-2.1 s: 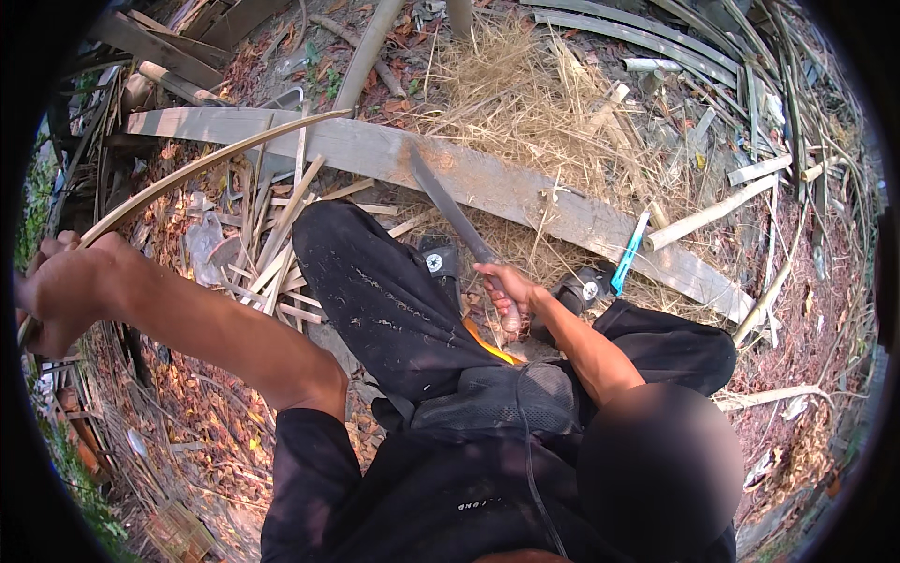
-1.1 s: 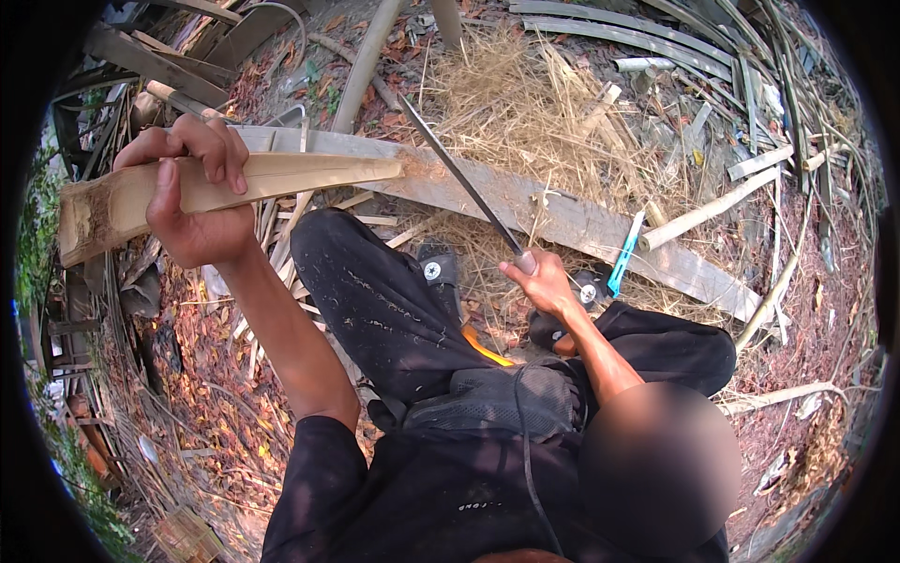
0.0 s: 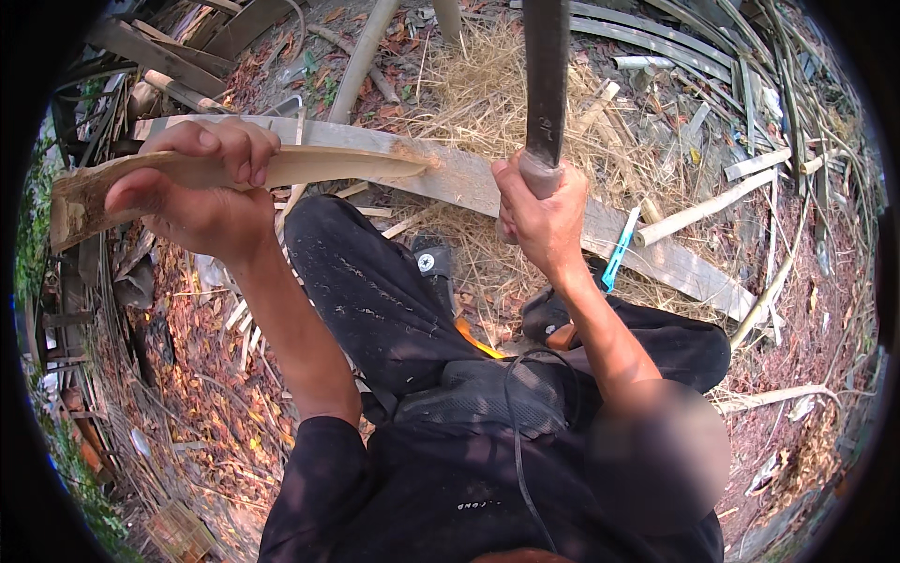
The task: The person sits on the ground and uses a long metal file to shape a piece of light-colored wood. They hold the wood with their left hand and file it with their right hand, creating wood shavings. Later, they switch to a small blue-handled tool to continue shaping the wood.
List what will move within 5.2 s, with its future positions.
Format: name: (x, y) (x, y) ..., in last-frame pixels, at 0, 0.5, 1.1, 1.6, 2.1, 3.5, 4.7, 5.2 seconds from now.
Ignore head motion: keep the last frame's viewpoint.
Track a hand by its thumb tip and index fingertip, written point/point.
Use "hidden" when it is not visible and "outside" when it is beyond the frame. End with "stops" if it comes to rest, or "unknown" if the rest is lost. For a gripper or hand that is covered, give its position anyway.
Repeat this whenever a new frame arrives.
tapered bamboo slat: (288, 166) (274, 178) (250, 196) (236, 183) (309, 133) (281, 197) (308, 184) (317, 181)
long metal blade with wooden handle: (544, 91) (474, 114) (447, 153) (451, 210) (495, 175) (478, 197) stops
left hand: (108, 226)/(206, 134) (112, 236)/(194, 159) (103, 270)/(163, 196) (83, 247)/(147, 180) (119, 145)/(224, 97) (104, 283)/(167, 223) (125, 274)/(187, 217) (123, 273)/(192, 218)
right hand: (495, 186)/(502, 195) (509, 227)/(517, 227) (489, 242)/(500, 248) (489, 279)/(500, 278) (516, 255)/(533, 262) (507, 271)/(517, 273) (510, 255)/(511, 261) (506, 258)/(507, 256)

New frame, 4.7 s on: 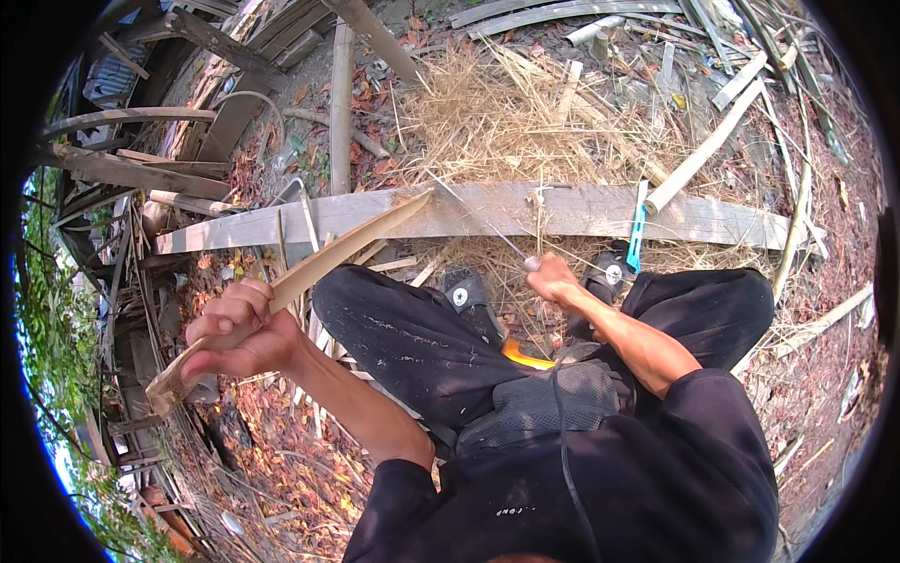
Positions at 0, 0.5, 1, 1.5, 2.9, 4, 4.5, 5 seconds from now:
tapered bamboo slat: (309, 270) (314, 267) (293, 253) (297, 255) (302, 251) (288, 264) (302, 228) (297, 248)
long metal blade with wooden handle: (487, 224) (486, 223) (480, 233) (477, 147) (454, 192) (459, 187) (489, 229) (484, 234)
left hand: (183, 375)/(221, 322) (181, 374)/(224, 323) (148, 327)/(197, 286) (155, 304)/(201, 290) (201, 217)/(197, 282) (149, 294)/(169, 333) (174, 224)/(179, 272) (172, 253)/(180, 283)
right hand: (530, 268)/(534, 272) (528, 271)/(529, 269) (524, 291)/(530, 289) (491, 266)/(506, 270) (507, 278)/(515, 281) (514, 274)/(524, 277) (517, 276)/(525, 282) (524, 291)/(527, 293)

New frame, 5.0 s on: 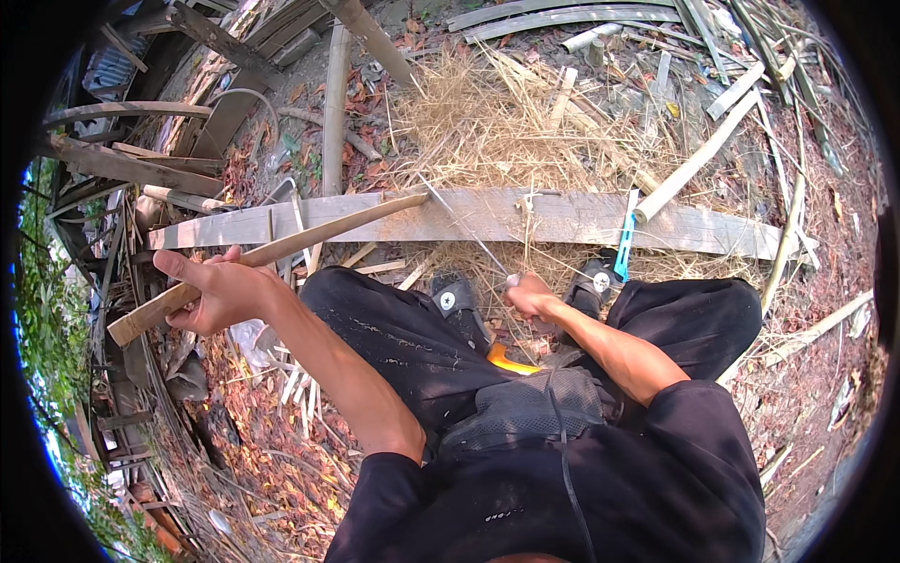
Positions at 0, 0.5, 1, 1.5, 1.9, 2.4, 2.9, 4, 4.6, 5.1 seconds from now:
tapered bamboo slat: (281, 248) (286, 252) (297, 262) (304, 268) (307, 269) (308, 276) (293, 266) (273, 214) (204, 235) (224, 288)
long metal blade with wooden handle: (471, 236) (474, 157) (454, 188) (450, 188) (444, 184) (469, 159) (462, 156) (549, 145) stops
blue-handled utility knife: (626, 239) (626, 239) (626, 239) (626, 239) (626, 239) (626, 239) (626, 239) (623, 236) (636, 206) (628, 205)
left hand: (159, 250)/(167, 280) (166, 324)/(193, 260) (177, 351)/(213, 285) (184, 372)/(229, 314) (186, 378)/(234, 321) (190, 383)/(237, 333) (172, 350)/(207, 298) (153, 220)/(163, 193) (87, 239)/(78, 211) (85, 318)/(100, 296)
right hand: (509, 295)/(512, 297) (506, 262)/(514, 268) (509, 278)/(517, 282) (511, 286)/(518, 289) (501, 294)/(510, 297) (508, 288)/(511, 291) (502, 282)/(506, 282) (628, 197)/(643, 211) (639, 217)/(653, 231) (653, 223)/(647, 227)

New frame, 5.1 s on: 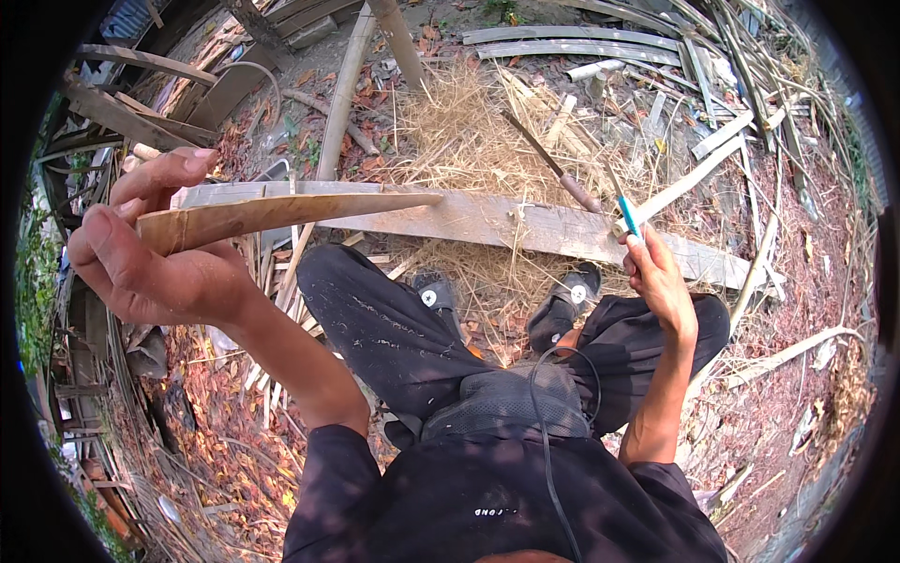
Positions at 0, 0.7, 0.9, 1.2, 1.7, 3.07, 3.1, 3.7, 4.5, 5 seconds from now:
tapered bamboo slat: (288, 211) (290, 225) (289, 245) (301, 262) (316, 256) (307, 233) (309, 233) (318, 223) (345, 230) (341, 243)
blue-handled utility knife: (627, 214) (540, 221) (458, 229) (355, 299) (375, 273) (267, 276) (269, 278) (461, 228) (351, 301) (442, 247)
left hand: (112, 202)/(134, 187) (102, 237)/(177, 240) (109, 277)/(187, 286) (119, 315)/(204, 301) (111, 315)/(207, 311) (128, 289)/(210, 245) (128, 290)/(211, 245) (149, 237)/(222, 238) (182, 408)/(223, 251) (165, 311)/(241, 270)
right hand: (640, 237)/(634, 242) (530, 251)/(535, 241) (488, 276)/(486, 257) (378, 342)/(395, 312) (391, 307)/(414, 298) (315, 358)/(344, 330) (321, 357)/(350, 330) (467, 270)/(478, 284) (392, 360)/(421, 340) (450, 292)/(470, 300)

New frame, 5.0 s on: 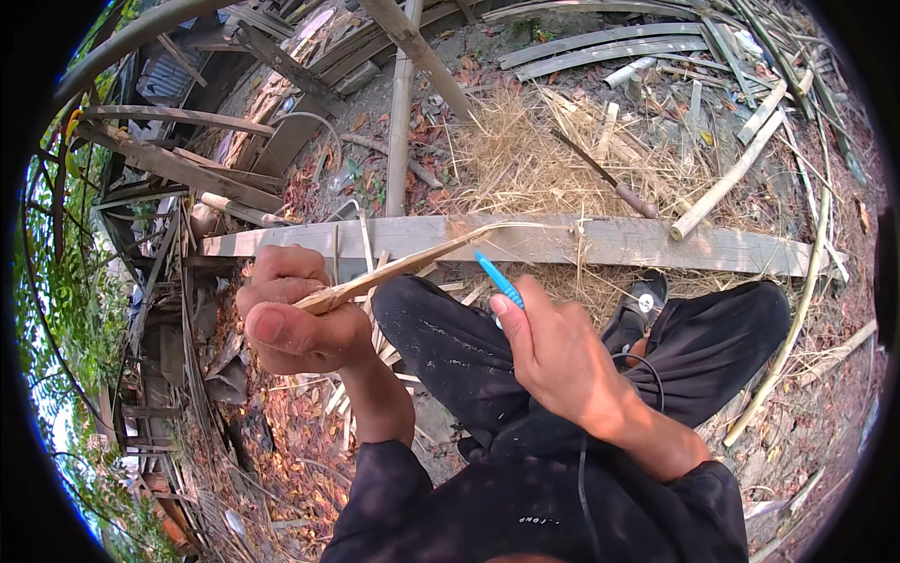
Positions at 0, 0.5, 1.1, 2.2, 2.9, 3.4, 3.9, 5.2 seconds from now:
tapered bamboo slat: (391, 272) (402, 256) (406, 247) (365, 239) (380, 236) (363, 248) (376, 241) (391, 246)
blue-handled utility knife: (489, 269) (457, 276) (495, 255) (460, 237) (527, 242) (499, 224) (515, 230) (464, 257)
left hand: (256, 324)/(315, 297) (239, 291)/(309, 283) (229, 256)/(295, 252) (199, 244)/(237, 242) (197, 258)/(230, 254) (185, 268)/(221, 268) (182, 267)/(235, 274) (211, 283)/(251, 267)
right hand: (501, 309)/(522, 315) (475, 317)/(497, 318) (497, 275)/(512, 281) (480, 252)/(498, 258) (533, 249)/(544, 260) (511, 233)/(522, 248) (517, 239)/(530, 249) (482, 275)/(496, 282)

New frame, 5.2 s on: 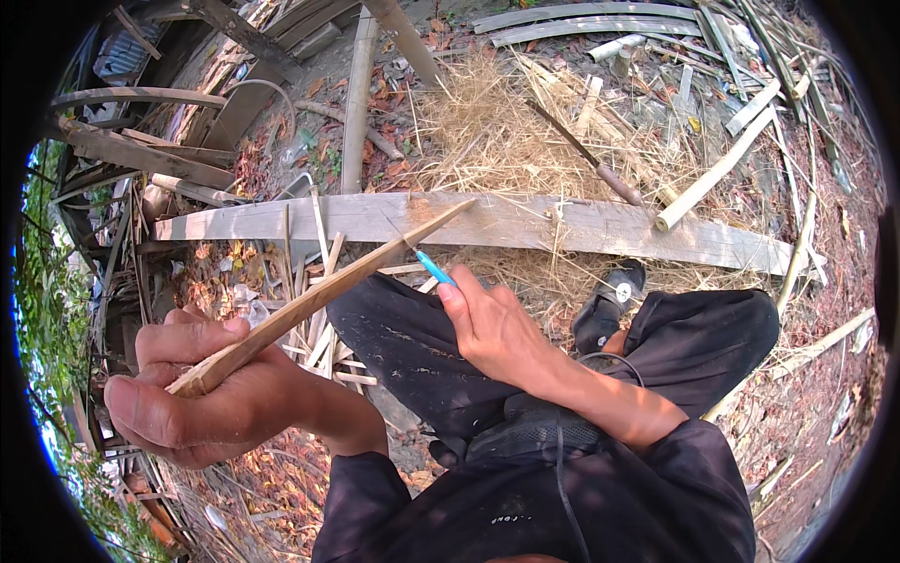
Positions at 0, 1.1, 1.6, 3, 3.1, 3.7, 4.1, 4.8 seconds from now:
tapered bamboo slat: (330, 287) (329, 322) (294, 347) (268, 382) (260, 386) (292, 340) (316, 325) (320, 289)
blue-handled utility knife: (426, 262) (421, 266) (456, 236) (427, 237) (432, 246) (394, 283) (407, 257) (466, 245)
left hand: (110, 395)/(155, 343) (121, 400)/(183, 372) (133, 367)/(195, 366) (123, 350)/(190, 363) (122, 356)/(188, 361) (125, 388)/(172, 369) (126, 404)/(168, 373) (102, 352)/(151, 338)
right hand: (449, 286)/(465, 290) (451, 282)/(462, 284) (472, 271)/(484, 277) (443, 273)/(454, 283) (449, 268)/(465, 278) (416, 317)/(430, 320) (439, 277)/(452, 287) (481, 257)/(491, 266)

